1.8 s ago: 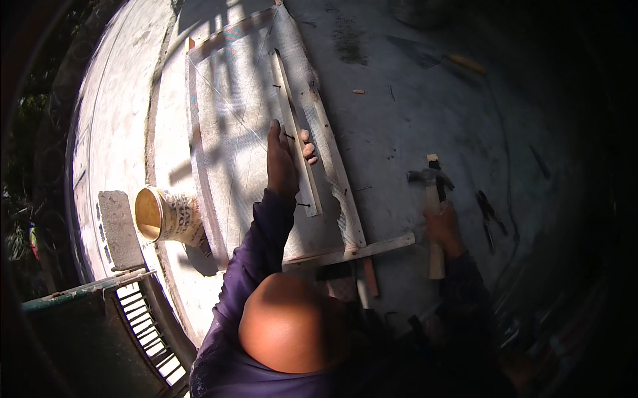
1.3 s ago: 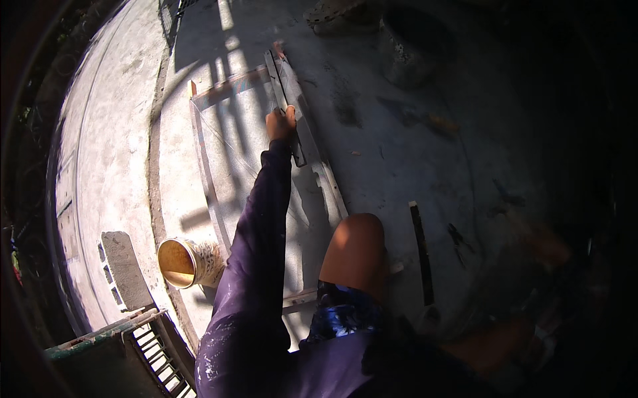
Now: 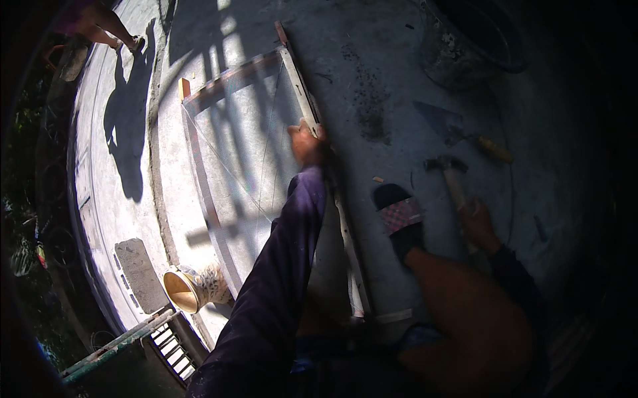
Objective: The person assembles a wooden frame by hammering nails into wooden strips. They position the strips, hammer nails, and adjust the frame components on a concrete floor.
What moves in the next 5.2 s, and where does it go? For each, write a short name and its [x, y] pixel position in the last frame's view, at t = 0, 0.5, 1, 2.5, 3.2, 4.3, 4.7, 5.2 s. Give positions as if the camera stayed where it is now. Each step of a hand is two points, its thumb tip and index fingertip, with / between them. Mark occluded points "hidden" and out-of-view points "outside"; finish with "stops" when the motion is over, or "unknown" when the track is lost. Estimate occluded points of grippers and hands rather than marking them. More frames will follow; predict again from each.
claw hammer with wooden handle: [456, 189] [454, 190] [450, 190] [351, 69] [327, 85] [387, 138] [376, 106] [393, 92]
thin pale wooden strip: [304, 99] [304, 99] [305, 101] [309, 95] [310, 95] [313, 119] stops
left hand: [319, 126]/[306, 122] [320, 128]/[302, 120] [323, 129]/[305, 123] [332, 133]/[314, 124] [330, 132]/[313, 122] [342, 179]/[330, 183] stops
right hand: [460, 206]/[465, 202] [456, 209]/[461, 204] [449, 205]/[446, 204] [346, 96]/[349, 79] [336, 99]/[350, 99] [386, 168]/[392, 173] [364, 151]/[372, 147] [354, 144]/[363, 139]

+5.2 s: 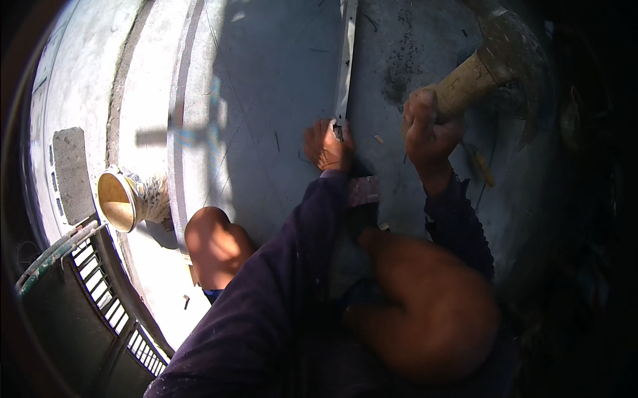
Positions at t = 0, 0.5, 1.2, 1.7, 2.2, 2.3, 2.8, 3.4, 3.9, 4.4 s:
claw hammer with wooden handle: [471, 80] [381, 89] [397, 131] [426, 117] [402, 111] [381, 124] [407, 114] [376, 137] [384, 129] [416, 173]
left hand: [344, 125]/[333, 123] [345, 127]/[334, 123] [351, 137]/[325, 128] [351, 126]/[334, 127] [353, 127]/[336, 128] [352, 126]/[334, 126] [353, 127]/[334, 127] [351, 125]/[325, 122] [345, 137]/[321, 120] [344, 124]/[325, 122]
right hand: [411, 97]/[412, 97] [380, 103]/[396, 102] [393, 161]/[398, 160] [397, 153]/[399, 154] [389, 147]/[394, 144] [388, 155]/[400, 152] [397, 158]/[402, 153] [386, 163]/[396, 161] [385, 160]/[391, 153] [404, 195]/[406, 199]

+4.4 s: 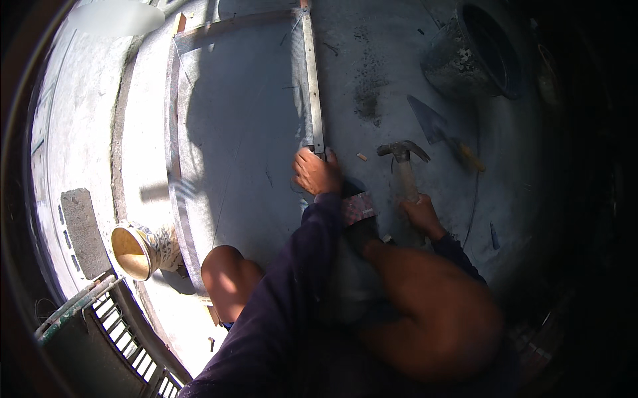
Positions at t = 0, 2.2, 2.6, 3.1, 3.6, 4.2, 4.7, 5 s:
claw hammer with wooden handle: [406, 179] [453, 214] [430, 232] [423, 235] [430, 216] [426, 213] [426, 212] [437, 217]
loose metal nail: hidden [418, 184] [418, 184] [411, 182] [411, 180] [410, 180] [411, 181] [386, 136]
left hand: [327, 151]/[310, 152] [335, 189]/[334, 185] [380, 195]/[377, 188] [400, 185]/[394, 180] [400, 183]/[394, 178] [400, 184]/[393, 177] [402, 184]/[396, 175] [409, 181]/[408, 179]
right hand: [399, 203]/[402, 207] [442, 219]/[450, 220] [424, 240]/[432, 240] [414, 251]/[413, 250] [422, 228]/[431, 224] [419, 227]/[429, 221] [420, 231]/[428, 228] [426, 231]/[430, 228]

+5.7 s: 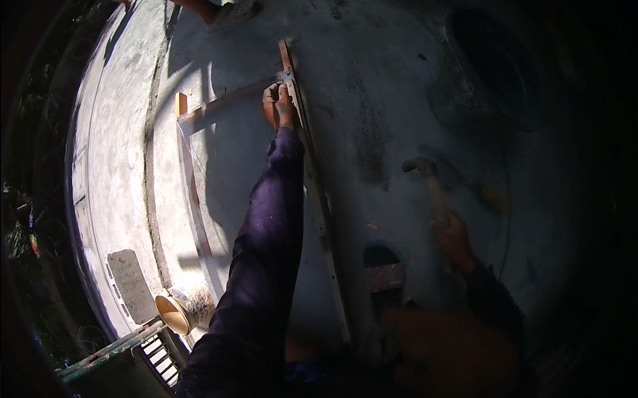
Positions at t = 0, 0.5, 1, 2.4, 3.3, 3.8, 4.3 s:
claw hammer with wooden handle: [436, 195] [371, 104] [314, 86] [315, 88] [321, 82] [319, 78] [313, 80]
left hand: [281, 84]/[280, 83] [288, 89]/[285, 88] [292, 89]/[289, 87] [310, 122]/[303, 119] stops
right hand: [433, 223]/[436, 214] [376, 136]/[382, 127] [326, 100]/[335, 89] [325, 102]/[337, 93] [329, 107]/[342, 98] [326, 106]/[341, 98] [324, 104]/[340, 98]

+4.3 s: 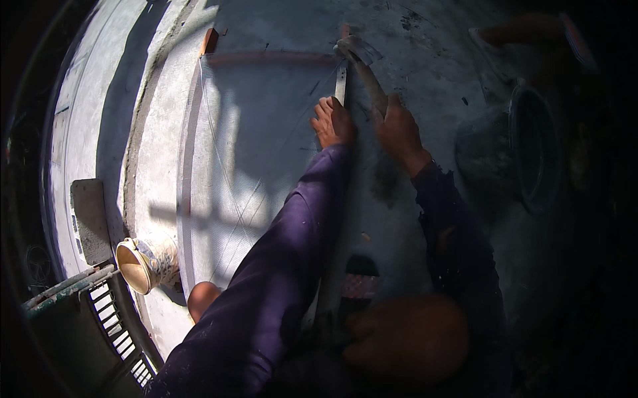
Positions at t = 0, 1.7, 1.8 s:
claw hammer with wooden handle: [370, 80] [401, 250] [405, 252]
left hand: [341, 115]/[333, 105] [201, 316]/[194, 310] [201, 315]/[193, 309]
right hand: [371, 108]/[386, 108] [386, 248]/[396, 244] [386, 246]/[396, 241]

